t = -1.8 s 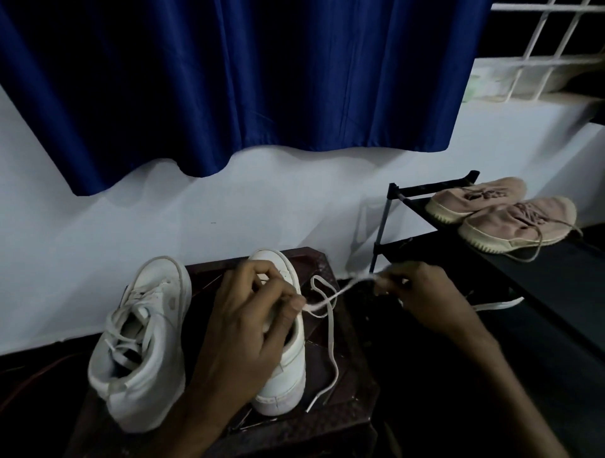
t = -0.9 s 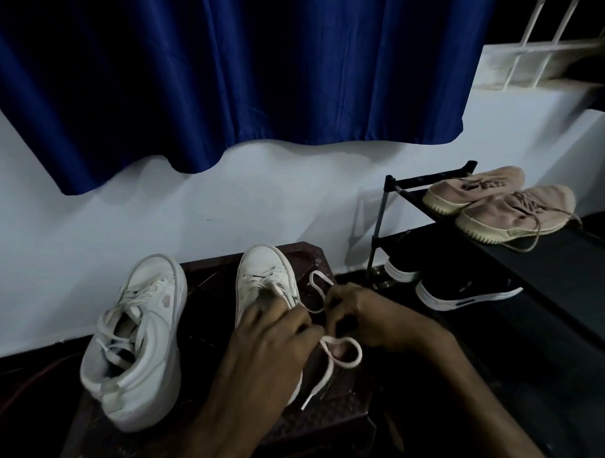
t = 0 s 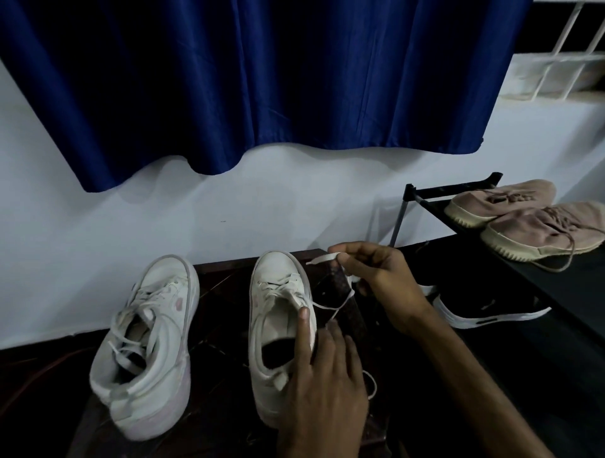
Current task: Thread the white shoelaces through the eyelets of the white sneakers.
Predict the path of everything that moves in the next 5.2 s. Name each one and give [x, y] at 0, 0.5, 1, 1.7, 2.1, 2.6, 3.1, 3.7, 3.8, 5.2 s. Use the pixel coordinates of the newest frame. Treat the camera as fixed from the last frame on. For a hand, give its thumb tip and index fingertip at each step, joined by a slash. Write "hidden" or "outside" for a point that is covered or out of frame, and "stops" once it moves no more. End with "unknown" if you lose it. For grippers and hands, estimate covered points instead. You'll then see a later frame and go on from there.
white sneaker: [280, 332] [223, 298] [193, 301] [159, 312] [141, 324] [106, 332] [146, 330] [100, 340] [108, 336] hidden
white shoelace: [340, 300] [336, 304] [307, 306] [278, 291] [285, 295] [264, 291] [265, 295] [256, 298] [252, 302] [280, 303]
left hand: [334, 378]/[323, 360] [287, 308]/[269, 303] [256, 298]/[266, 307] [256, 295]/[270, 302] [254, 305]/[265, 309] [201, 289]/[205, 296] [250, 303]/[255, 312] [250, 305]/[246, 300] [218, 281]/[232, 304] [229, 313]/[232, 341]
right hand: [343, 256]/[332, 252] [316, 233]/[308, 223] [277, 266]/[285, 262] [268, 295]/[269, 291] [264, 303]/[269, 300] [271, 317]/[278, 273] [286, 302]/[280, 311] [272, 302]/[265, 310] [277, 302]/[267, 308] [343, 275]/[343, 297]

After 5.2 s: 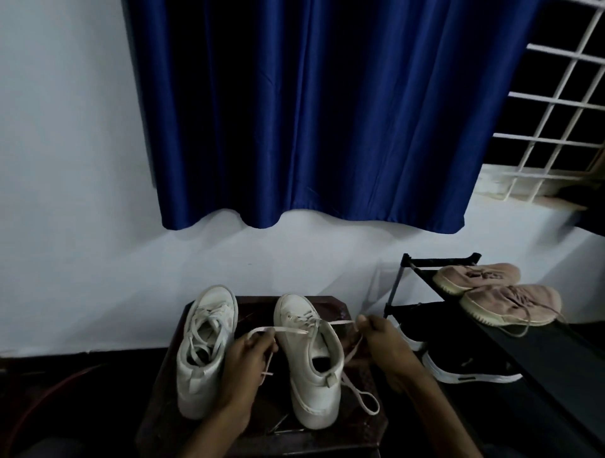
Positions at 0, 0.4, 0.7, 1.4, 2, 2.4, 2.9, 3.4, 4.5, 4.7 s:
white shoelace: [310, 329] [333, 313] [325, 281] [334, 224] [343, 202] [342, 202] [341, 203] [310, 235] [315, 307] [328, 301]
left hand: [274, 330]/[276, 350] [288, 268]/[275, 283] [310, 196]/[294, 220] [326, 39]/[334, 47] [348, 10]/[347, 16] outside outside [343, 145]/[353, 176] [328, 254]/[332, 271] [329, 278]/[346, 287]
right hand: [357, 314]/[355, 333] [359, 248]/[355, 254] [362, 147]/[343, 139] [363, 95]/[350, 81] [381, 29]/[364, 42] [374, 8]/[356, 24] [360, 12]/[344, 35] [381, 145]/[395, 147] [319, 256]/[339, 280] [336, 226]/[342, 249]

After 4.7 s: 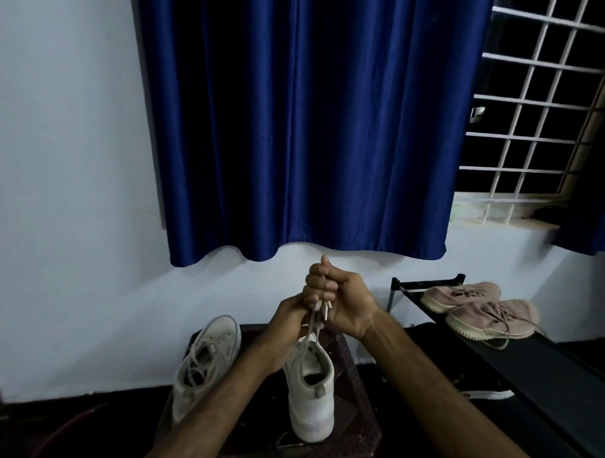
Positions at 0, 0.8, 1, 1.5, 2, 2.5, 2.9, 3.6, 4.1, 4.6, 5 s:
white sneaker: [310, 385] [310, 385] [310, 385] [310, 385] [310, 389] [312, 381] [312, 384] [306, 382] [308, 381] [286, 365] [278, 372]
white sneaker: [204, 366] [204, 366] [204, 366] [204, 366] [204, 366] [204, 366] [204, 366] [204, 366] [204, 366] [212, 367] [235, 369]
white shoelace: [315, 319] [310, 310] [312, 313] [306, 321] [320, 334] [315, 354] [309, 344] [310, 342] [310, 341] [288, 345] [280, 350]
left hand: [316, 301]/[330, 307] [300, 297]/[300, 308] [303, 294]/[301, 300] [307, 295]/[299, 293] [316, 365]/[306, 345] [302, 350]/[297, 354] [308, 348]/[310, 346] [291, 343]/[302, 343] [309, 349]/[312, 348] [224, 389]/[212, 366] [241, 399]/[236, 392]
right hand: [317, 256]/[322, 274] [322, 282]/[323, 305] [324, 290]/[311, 305] [318, 293]/[297, 305] [333, 306]/[330, 317] [314, 318]/[317, 341] [323, 366]/[322, 372] [314, 365]/[310, 375] [323, 379]/[320, 382] [278, 383]/[281, 374] [273, 396]/[268, 379]

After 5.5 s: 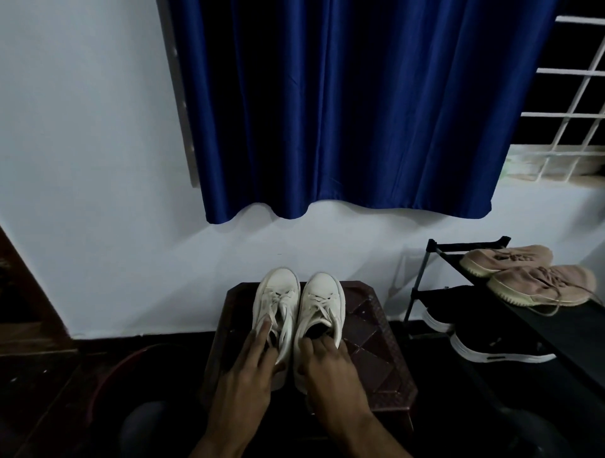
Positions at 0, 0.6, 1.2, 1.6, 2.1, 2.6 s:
white sneaker: [320, 323] [317, 331] [513, 254] outside outside outside
white sneaker: [275, 319] [273, 327] [487, 224] outside outside outside
white shoelace: [320, 307] [317, 312] [500, 256] outside outside outside
left hand: [265, 379]/[274, 359] [277, 389]/[278, 361] [427, 277]/[425, 290] [578, 289]/[576, 307] [558, 325]/[565, 325] [550, 329]/[563, 319]
right hand: [308, 417]/[304, 380] [311, 361]/[306, 337] [461, 319]/[457, 315] [590, 357]/[599, 342] [592, 361]/outside [598, 339]/outside

